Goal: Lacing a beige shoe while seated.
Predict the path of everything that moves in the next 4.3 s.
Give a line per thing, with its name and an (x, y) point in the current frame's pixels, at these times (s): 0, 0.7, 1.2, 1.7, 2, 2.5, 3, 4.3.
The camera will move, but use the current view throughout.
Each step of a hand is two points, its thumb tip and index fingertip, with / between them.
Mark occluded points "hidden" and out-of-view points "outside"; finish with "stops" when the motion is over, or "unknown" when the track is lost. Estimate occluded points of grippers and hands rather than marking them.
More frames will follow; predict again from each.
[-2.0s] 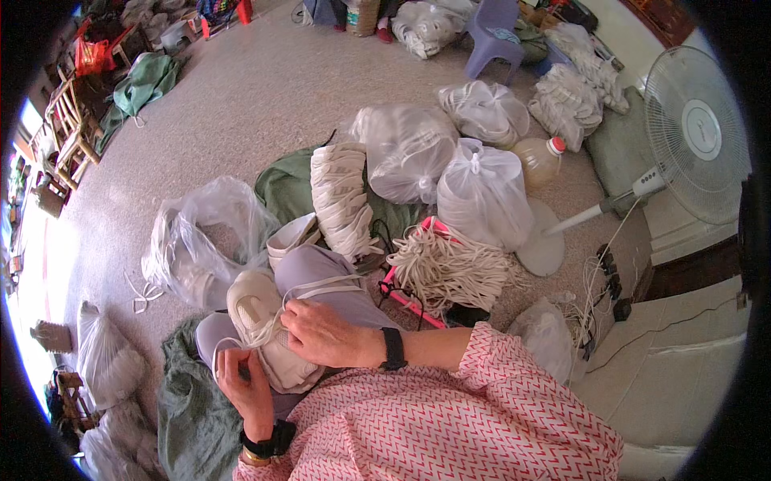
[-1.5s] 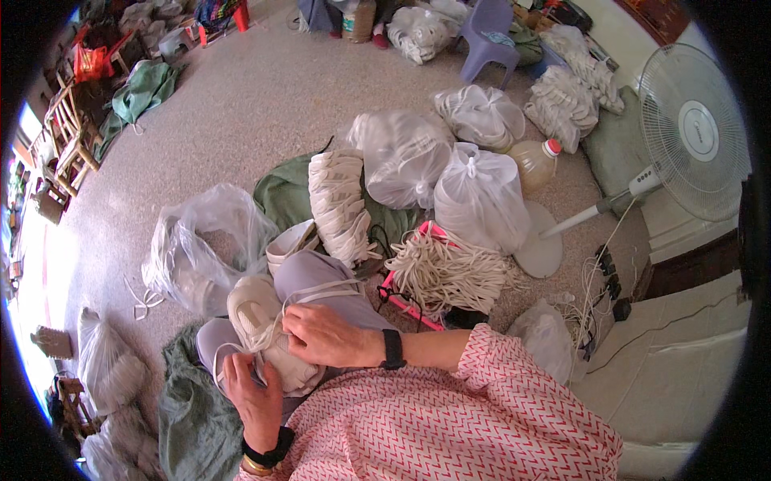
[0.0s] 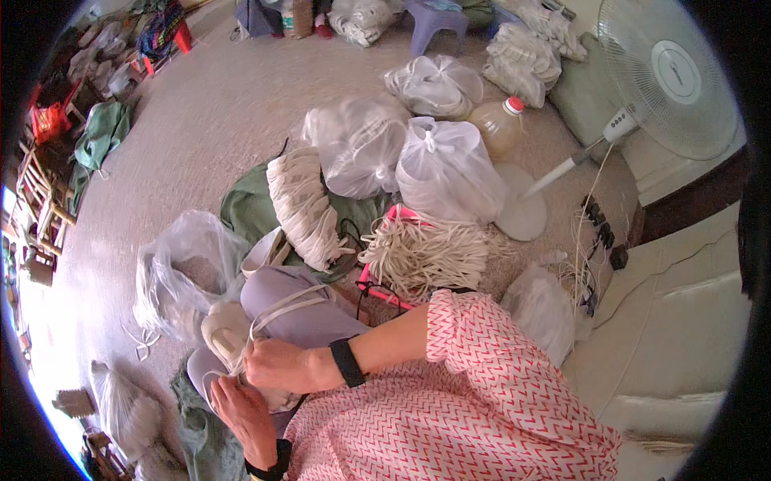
flat off-white shoelace: (249, 340) (254, 341) (256, 342) (253, 344) (231, 379) (217, 380) (247, 370) (264, 363)
left hand: (242, 384)/(237, 386) (245, 385)/(231, 390) (246, 387)/(243, 388) (244, 387)/(239, 390) (242, 388)/(237, 389) (263, 381)/(254, 370) (202, 440)/(208, 446) (260, 388)/(251, 387)
right hand: (266, 375)/(259, 363) (254, 392)/(245, 378) (262, 388)/(252, 377) (261, 390)/(253, 379) (234, 395)/(242, 390) (172, 399)/(185, 396) (408, 201)/(419, 212) (343, 337)/(350, 335)

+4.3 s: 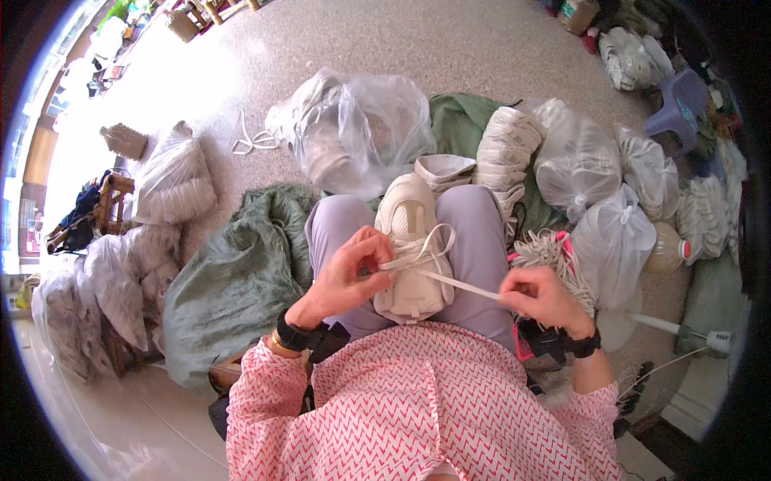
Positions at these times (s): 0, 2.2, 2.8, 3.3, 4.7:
left hand: (391, 277)/(382, 269) (352, 306)/(342, 302) (331, 313)/(322, 312) (312, 339)/(304, 337) (312, 295)/(303, 295)
right hand: (500, 299)/(505, 302) (435, 254)/(438, 249) (428, 246)/(435, 244) (441, 276)/(445, 265) (474, 285)/(470, 275)

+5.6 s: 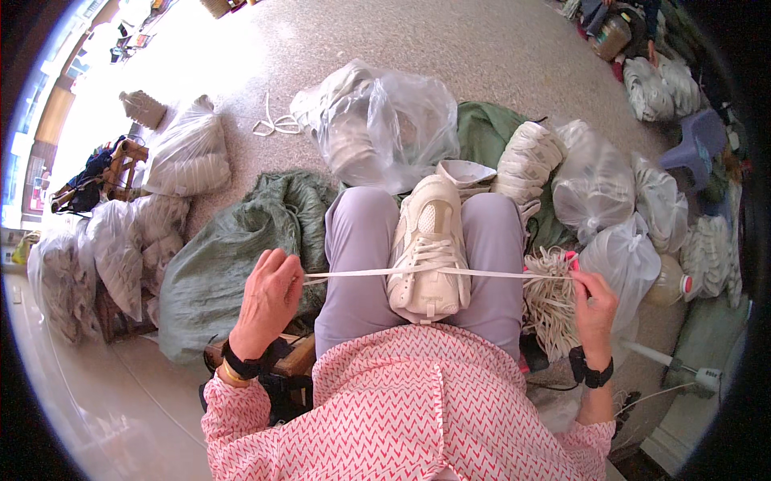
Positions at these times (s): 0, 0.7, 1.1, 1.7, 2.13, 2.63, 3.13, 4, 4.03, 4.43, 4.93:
left hand: (299, 279)/(295, 275) (205, 256)/(200, 255) (186, 253)/(180, 254) (161, 248)/(157, 251) (166, 234)/(164, 236) (250, 247)/(248, 250) (382, 280)/(372, 279) (393, 267)/(380, 263) (394, 263)/(381, 259) (397, 256)/(380, 253) (405, 261)/(393, 259)
right hand: (577, 283)/(575, 273) (616, 283)/(613, 278) (628, 287)/(625, 279) (637, 289)/(637, 281) (617, 285)/(617, 289) (568, 264)/(558, 257) (479, 255)/(469, 245) (463, 261)/(466, 256) stops

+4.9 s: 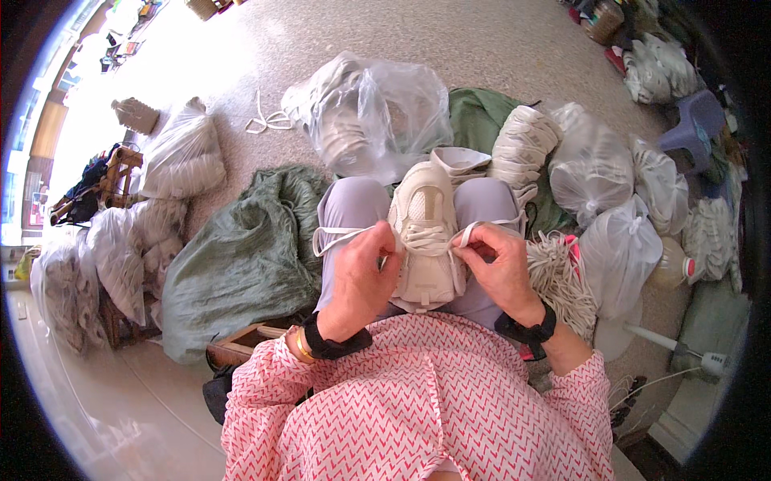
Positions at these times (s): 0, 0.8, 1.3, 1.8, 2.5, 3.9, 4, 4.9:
flat off-white shoelace: (424, 244) (423, 244) (423, 243) (423, 237) (442, 257) (426, 250) stops
left hand: (398, 250)/(385, 249) (395, 251)/(389, 249) (403, 269)/(398, 251) (401, 268)/(399, 252) (422, 263)/(424, 243) (385, 271)/(382, 262) (390, 272)/(384, 264) (410, 260)/(401, 255)
right hand: (457, 247)/(462, 242) (457, 260)/(458, 247) (458, 268)/(455, 257) (423, 271)/(425, 265) (491, 336)/(501, 328) (478, 272)/(479, 266) (480, 274)/(484, 272) (517, 331)/(518, 331)

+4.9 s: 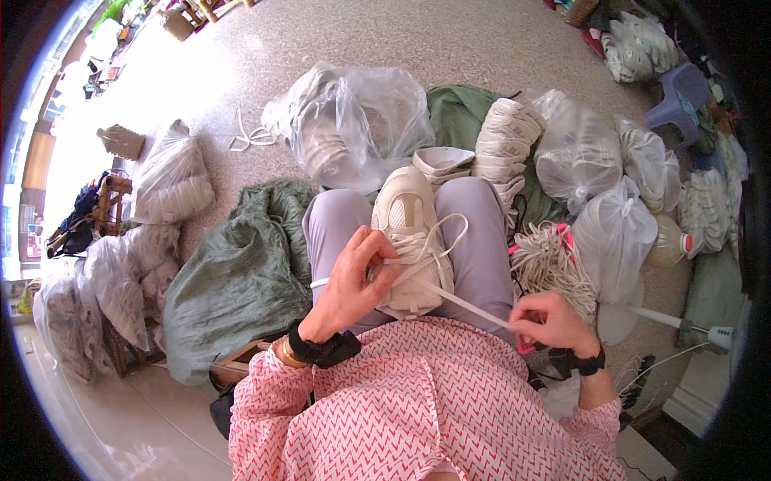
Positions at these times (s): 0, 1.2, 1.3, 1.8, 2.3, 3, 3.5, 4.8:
flat off-white shoelace: (418, 257) (415, 258) (415, 258) (413, 258) (408, 261) (409, 261) (408, 262) (403, 245)
left hand: (396, 268)/(386, 263) (366, 314)/(347, 315) (361, 320)/(343, 321) (331, 346)/(315, 344) (276, 351)/(261, 350) (370, 297)/(365, 291) (365, 292)/(354, 291) (423, 292)/(429, 275)
right hand: (512, 328)/(514, 327) (463, 261)/(468, 253) (460, 259)/(460, 250) (452, 240)/(450, 234) (449, 272)/(445, 258) (459, 283)/(459, 276) (457, 290)/(460, 285) (461, 305)/(460, 293)

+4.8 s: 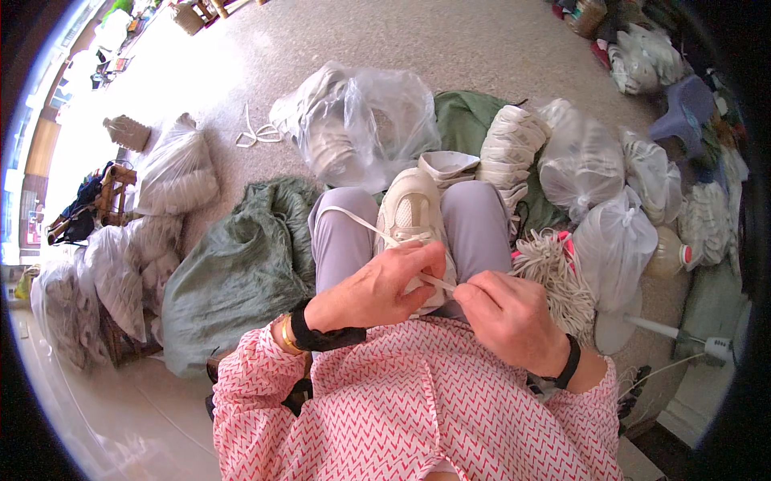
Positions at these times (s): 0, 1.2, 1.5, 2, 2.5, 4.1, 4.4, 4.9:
flat off-white shoelace: (410, 244) (418, 263) (416, 264) (391, 257) (393, 247) (395, 240) stops
left hand: (427, 292)/(434, 275) (369, 260)/(362, 252) (360, 254)/(351, 250) (301, 243)/(290, 244) (399, 294)/(403, 283) (405, 283)/(411, 265) (401, 278)/(402, 263) (414, 266)/(407, 260)
right hand: (464, 305)/(464, 293) (574, 291)/(572, 293) (567, 293)/(564, 292) (438, 299)/(439, 291) (428, 294)/(431, 281) (439, 302)/(431, 297) (439, 303)/(429, 297) (437, 280)/(435, 273)

